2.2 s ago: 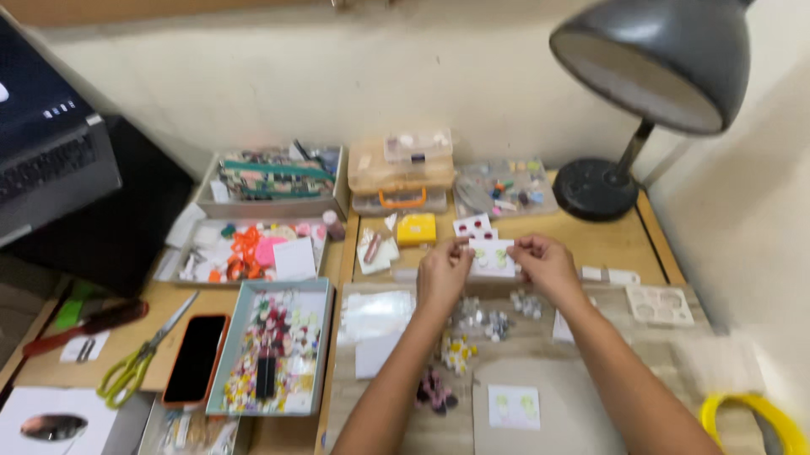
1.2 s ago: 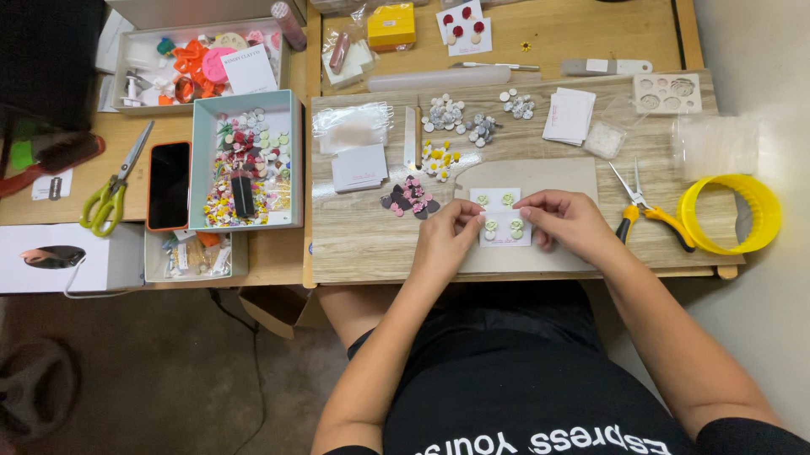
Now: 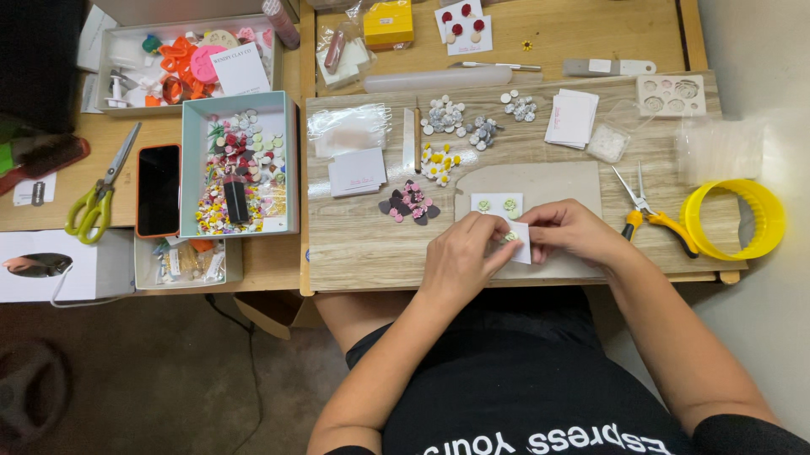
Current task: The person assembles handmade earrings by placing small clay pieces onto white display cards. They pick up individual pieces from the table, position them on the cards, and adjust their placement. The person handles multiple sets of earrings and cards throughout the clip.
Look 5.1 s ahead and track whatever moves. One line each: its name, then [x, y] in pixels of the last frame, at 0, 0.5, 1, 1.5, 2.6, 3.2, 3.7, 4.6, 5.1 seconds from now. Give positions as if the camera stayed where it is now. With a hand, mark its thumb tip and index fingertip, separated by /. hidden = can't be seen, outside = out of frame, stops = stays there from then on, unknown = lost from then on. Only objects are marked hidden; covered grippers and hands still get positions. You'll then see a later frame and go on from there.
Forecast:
white earring display card: [496, 206] [496, 206] [496, 206] [496, 206] [496, 206] [500, 200] [503, 194] stops
green and white clay earring: [510, 236] [507, 240] [506, 241] [505, 240] [514, 218] [541, 203] stops
green and white clay earring: [510, 205] [510, 205] [510, 205] [510, 205] hidden hidden [499, 197] [503, 184] [499, 192]
left hand: [513, 242]/[500, 232] [514, 247]/[502, 236] [514, 250]/[501, 236] [515, 251]/[502, 236] [524, 226]/[506, 213] [528, 201]/[515, 188] [507, 202]/[488, 199] [506, 189]/[498, 178] [502, 200]/[490, 187]
right hand: [523, 236]/[512, 231] [514, 240]/[511, 236] [516, 244]/[515, 238] [517, 243]/[517, 239] [544, 205]/[544, 200] [557, 200]/[554, 193] [520, 191]/[522, 186] [511, 186]/[513, 178] [509, 192]/[511, 188]

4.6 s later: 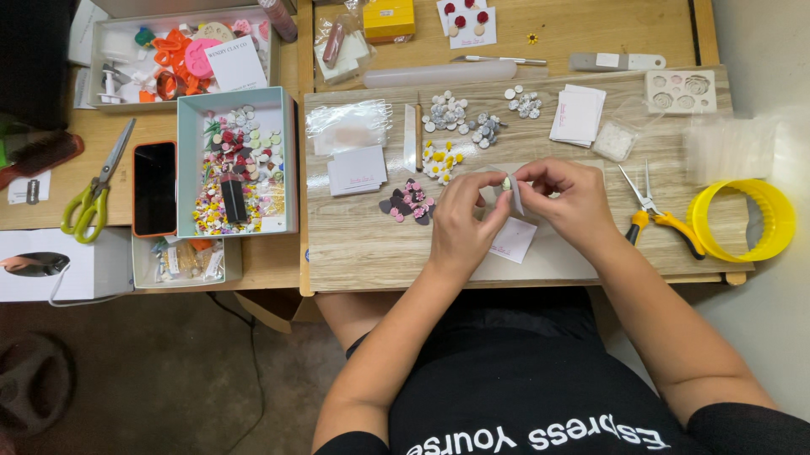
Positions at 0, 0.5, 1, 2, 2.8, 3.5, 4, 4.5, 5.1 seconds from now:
white earring display card: [514, 195] [509, 193] [505, 190] [512, 180] [496, 176] [493, 178] [506, 177] [519, 191] [507, 195]
green and white clay earring: [506, 185] [502, 192] [497, 198] [532, 206] [558, 216] [558, 216] [558, 216] hidden hidden
left hand: [509, 190]/[501, 179] [505, 201]/[493, 188] [501, 205]/[491, 194] [536, 211]/[528, 198] [478, 172]/[484, 162] [480, 189]/[473, 164] [493, 174]/[486, 162] [507, 184]/[498, 168] [499, 191]/[491, 181]
right hand: [514, 186]/[516, 178] [511, 192]/[514, 188] [514, 196]/[514, 190] [566, 183]/[567, 176] [556, 188]/[560, 185] [503, 183]/[503, 165] [513, 168]/[506, 157] [515, 176]/[513, 172] [504, 184]/[509, 179]

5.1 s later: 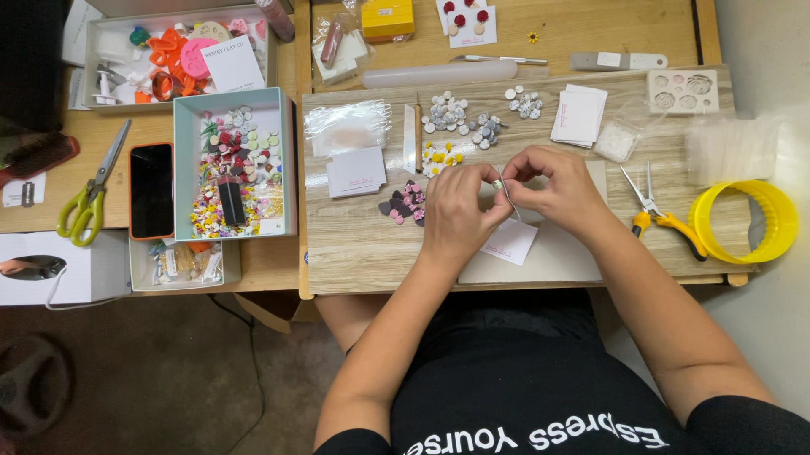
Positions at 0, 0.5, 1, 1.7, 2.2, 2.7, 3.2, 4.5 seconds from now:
white earring display card: [509, 240] [509, 240] [509, 240] [509, 240] [509, 240] [506, 238] [502, 184] [492, 169]
green and white clay earring: [497, 185] [492, 185] [487, 184] [476, 186] [483, 195] [488, 193] [509, 184] [507, 179]
left hand: [500, 191]/[491, 182] [498, 196]/[490, 182] [495, 192]/[484, 180] [480, 194]/[469, 187] [486, 205]/[479, 195] [490, 200]/[484, 189] [511, 191]/[505, 177] [507, 184]/[499, 172]
right hand: [504, 184]/[510, 179] [504, 184]/[507, 178] [518, 174]/[515, 169] [539, 193]/[547, 191] [532, 210]/[542, 203] [525, 231]/[534, 222] [528, 175]/[520, 169] [522, 171]/[516, 162]

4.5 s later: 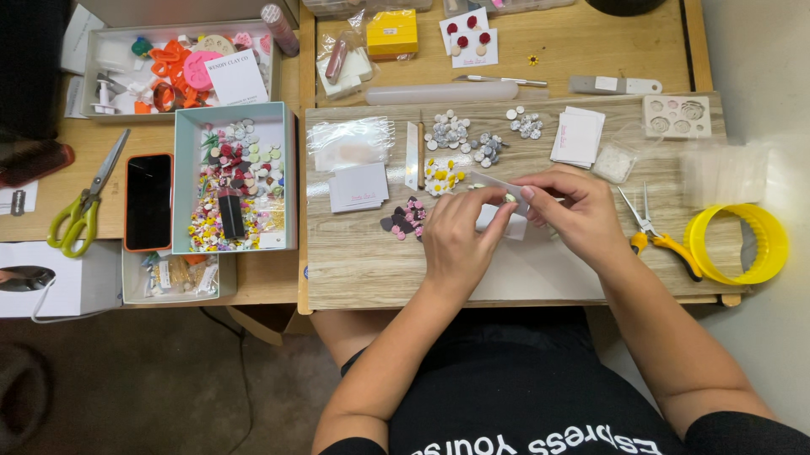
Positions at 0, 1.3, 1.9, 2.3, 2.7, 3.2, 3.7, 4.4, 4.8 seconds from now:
white earring display card: [500, 192] [504, 218] [489, 209] [490, 205] [494, 203] [494, 207] [535, 253] [536, 253] [536, 261]
left hand: [510, 204]/[502, 192] [518, 216]/[507, 199] [506, 205]/[491, 195] [506, 203]/[491, 197] [511, 201]/[496, 193] [507, 207]/[497, 198] [549, 273]/[544, 250] [548, 270]/[542, 252] [548, 277]/[540, 257]
right hand: [524, 190]/[518, 181] [531, 202]/[529, 192] [560, 194]/[558, 188] [537, 208]/[545, 208] [530, 213]/[541, 211] [536, 203]/[547, 202] [564, 233]/[555, 239] [557, 246]/[549, 247] [556, 257]/[549, 256]

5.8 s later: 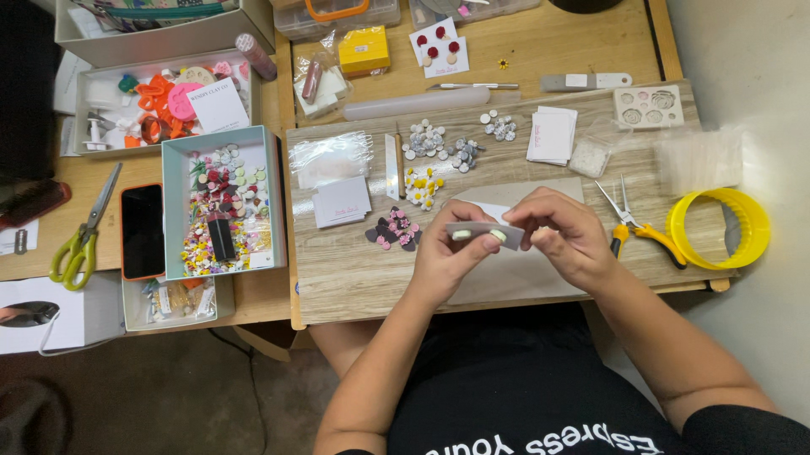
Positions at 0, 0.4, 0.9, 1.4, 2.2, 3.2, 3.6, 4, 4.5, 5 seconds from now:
white earring display card: [485, 234] [485, 216] [480, 215] [488, 217] [481, 215] [455, 66] [444, 50] [447, 59] stops
green and white clay earring: [462, 234] [468, 220] [463, 221] [471, 222] [463, 219] [441, 73] [432, 53] [435, 62] stops
green and white clay earring: [497, 235] [499, 215] [491, 214] [498, 216] [492, 213] [467, 65] [455, 49] [457, 58] stops
left hand: [498, 243]/[486, 230] [445, 221]/[449, 206] [451, 223]/[446, 211] [458, 224]/[455, 211] [451, 219]/[447, 215] [427, 73]/[426, 71] [420, 53]/[418, 53] [423, 61]/[423, 60] [415, 52]/[410, 45] [454, 147]/[455, 144]
right hand: [529, 230]/[509, 230] [512, 214]/[512, 209] [505, 219]/[503, 182] [503, 231]/[498, 182] [513, 215]/[510, 202] [487, 62]/[483, 59] [470, 46]/[469, 43] [471, 54]/[471, 57] [470, 42]/[478, 35] [483, 146]/[484, 137]

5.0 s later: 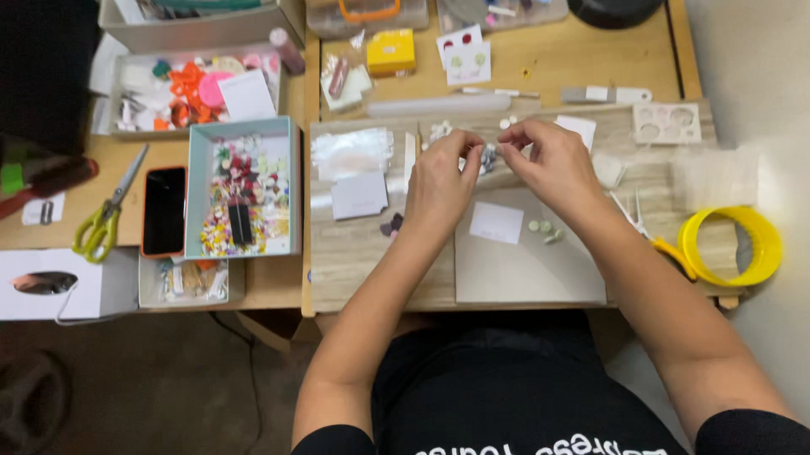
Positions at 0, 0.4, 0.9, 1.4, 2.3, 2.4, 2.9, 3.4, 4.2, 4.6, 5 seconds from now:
white earring display card: [496, 222] [496, 222] [496, 222] [496, 222] [496, 222] [496, 222] [496, 222] [489, 218] [519, 218] [525, 219] [525, 222]
green and white clay earring: [539, 226] [539, 226] [539, 226] [539, 226] [539, 226] [539, 226] [539, 226] [537, 224] [520, 228] stops
left hand: [475, 150]/[476, 147] [487, 234]/[485, 232] [490, 233]/[494, 232] [496, 234]/[501, 232] [495, 234]/[499, 230] [494, 233]/[498, 230] [471, 218]/[469, 217] [479, 219]/[467, 196] [501, 220]/[512, 206] [508, 223]/[518, 208] [512, 226]/[522, 210]
right hand: [503, 151]/[504, 142] [531, 215]/[531, 211] [564, 210]/[562, 206] [560, 209]/[559, 204] [571, 208]/[568, 204] [571, 209]/[568, 203] [554, 223]/[552, 214] [548, 226]/[545, 218] [528, 228]/[528, 224] stops

